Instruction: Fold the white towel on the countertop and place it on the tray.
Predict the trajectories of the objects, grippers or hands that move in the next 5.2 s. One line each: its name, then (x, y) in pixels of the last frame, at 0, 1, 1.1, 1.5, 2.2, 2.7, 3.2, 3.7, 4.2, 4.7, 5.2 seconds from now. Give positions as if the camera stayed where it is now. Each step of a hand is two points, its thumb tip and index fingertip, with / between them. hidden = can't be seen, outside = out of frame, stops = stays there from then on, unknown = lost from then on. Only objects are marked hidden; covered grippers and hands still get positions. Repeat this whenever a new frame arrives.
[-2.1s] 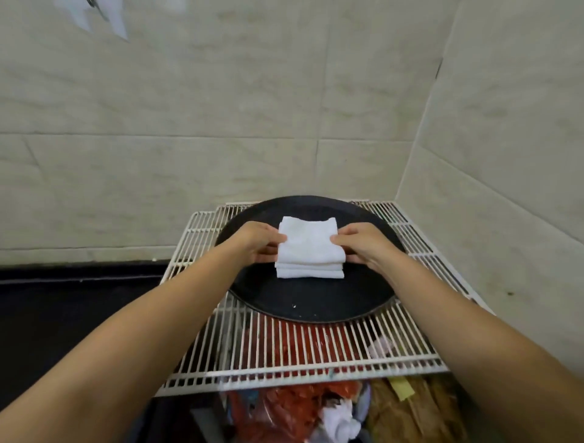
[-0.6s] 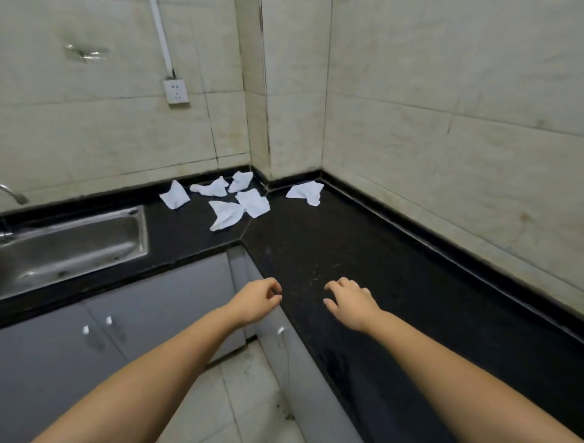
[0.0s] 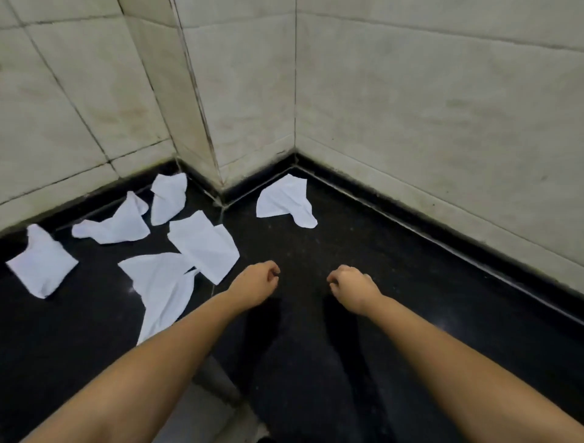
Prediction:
white towel: (287, 200) (303, 239) (310, 255) (346, 264) (361, 400) (359, 388) (356, 387) (433, 329) (399, 400) (400, 384) (412, 384)
left hand: (275, 276)/(278, 273) (264, 237)/(266, 236) (264, 238)/(268, 237) (279, 231)/(283, 233) (307, 357)/(305, 360) (360, 345)/(380, 330) (408, 357)/(415, 358) (398, 325)/(400, 322) (371, 387)/(371, 383) (394, 341)/(385, 334) (395, 357)/(391, 351)
right hand: (331, 280)/(327, 278) (350, 240)/(346, 237) (363, 244)/(356, 244) (433, 245)/(426, 251) (434, 399)/(427, 402) (418, 402)/(431, 398) (435, 399)/(442, 392) (461, 373)/(467, 375) (420, 432)/(430, 437) (442, 382)/(445, 376) (432, 394)/(430, 390)

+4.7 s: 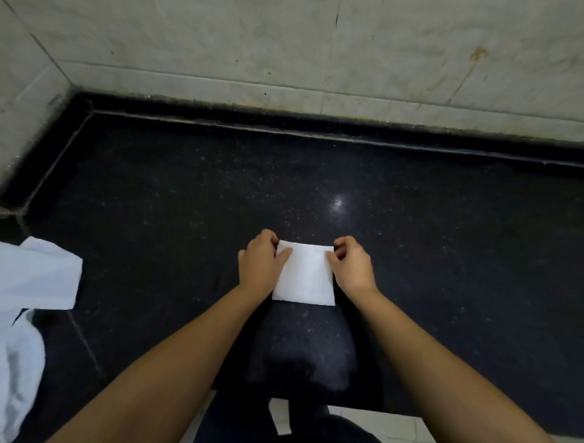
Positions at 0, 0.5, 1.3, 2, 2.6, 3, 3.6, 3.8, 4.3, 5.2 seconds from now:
white towel: (305, 273) (312, 267) outside outside outside outside outside outside hidden hidden
left hand: (286, 243)/(277, 242) (291, 256)/(286, 253) outside outside outside outside outside outside outside outside
right hand: (333, 250)/(334, 244) (329, 264)/(327, 262) outside outside outside outside outside outside outside (155, 436)/(148, 412)

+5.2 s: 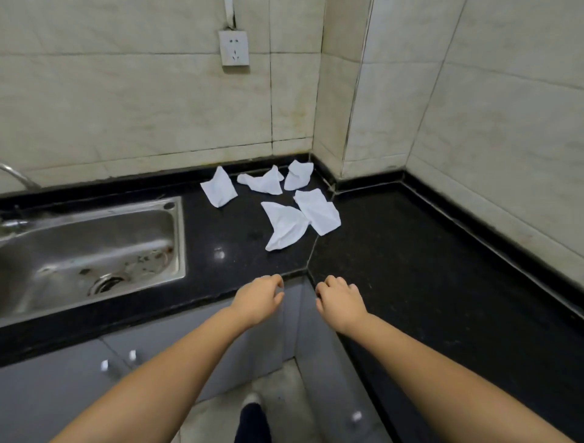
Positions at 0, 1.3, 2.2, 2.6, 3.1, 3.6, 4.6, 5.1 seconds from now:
white towel: (285, 225) (277, 171) (283, 246) (282, 245) (277, 224) (260, 215) (260, 242) (319, 248)
left hand: (282, 289)/(281, 284) (251, 141)/(250, 145) (254, 231)/(251, 233) (252, 252)/(239, 245) (251, 221)/(245, 225) (250, 231)/(249, 231) (249, 235)/(240, 235) (306, 239)/(306, 235)
right hand: (317, 294)/(319, 287) (311, 146)/(309, 147) (312, 227)/(311, 231) (254, 234)/(252, 226) (259, 200)/(257, 197) (281, 220)/(276, 220) (272, 231)/(281, 232) (331, 247)/(330, 246)

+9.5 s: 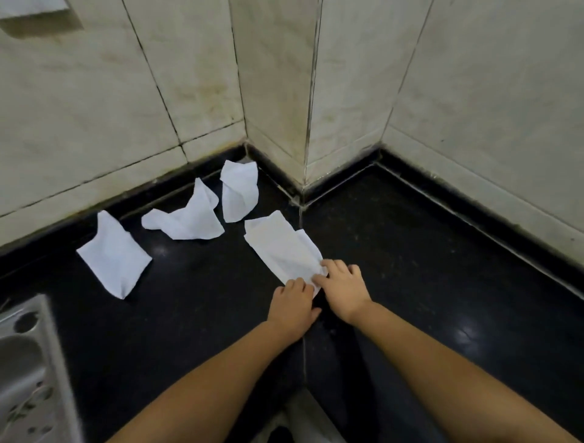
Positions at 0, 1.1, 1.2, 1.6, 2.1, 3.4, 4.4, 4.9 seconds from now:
white towel: (285, 249) (349, 263) (372, 256) (414, 370) (396, 349) (375, 360) (357, 330) (397, 362)
left hand: (319, 302)/(311, 282) (298, 189)/(302, 211) (304, 196)/(310, 211) (348, 368)/(349, 379) (346, 313)/(339, 311) (352, 392)/(356, 385) (332, 314)/(316, 308) (370, 336)/(373, 337)
right hand: (324, 289)/(313, 273) (415, 231)/(412, 239) (442, 218)/(440, 225) (472, 392)/(473, 399) (444, 323)/(438, 321) (408, 390)/(402, 386) (378, 319)/(388, 321) (406, 352)/(401, 345)

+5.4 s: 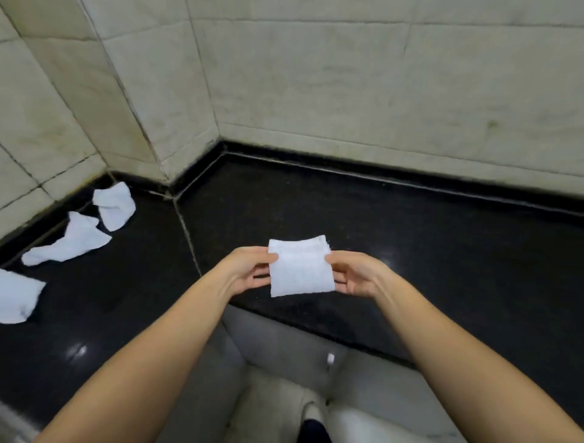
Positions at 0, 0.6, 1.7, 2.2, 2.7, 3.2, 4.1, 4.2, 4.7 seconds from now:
white towel: (301, 267) outside hidden outside outside hidden hidden hidden hidden
left hand: (279, 260)/(280, 252) outside outside outside outside outside (128, 357)/(127, 351) (96, 340)/(97, 336) (35, 311)/(29, 307)
right hand: (323, 263)/(319, 256) outside outside outside outside outside (179, 317)/(173, 309) (142, 309)/(139, 304) (46, 295)/(30, 294)

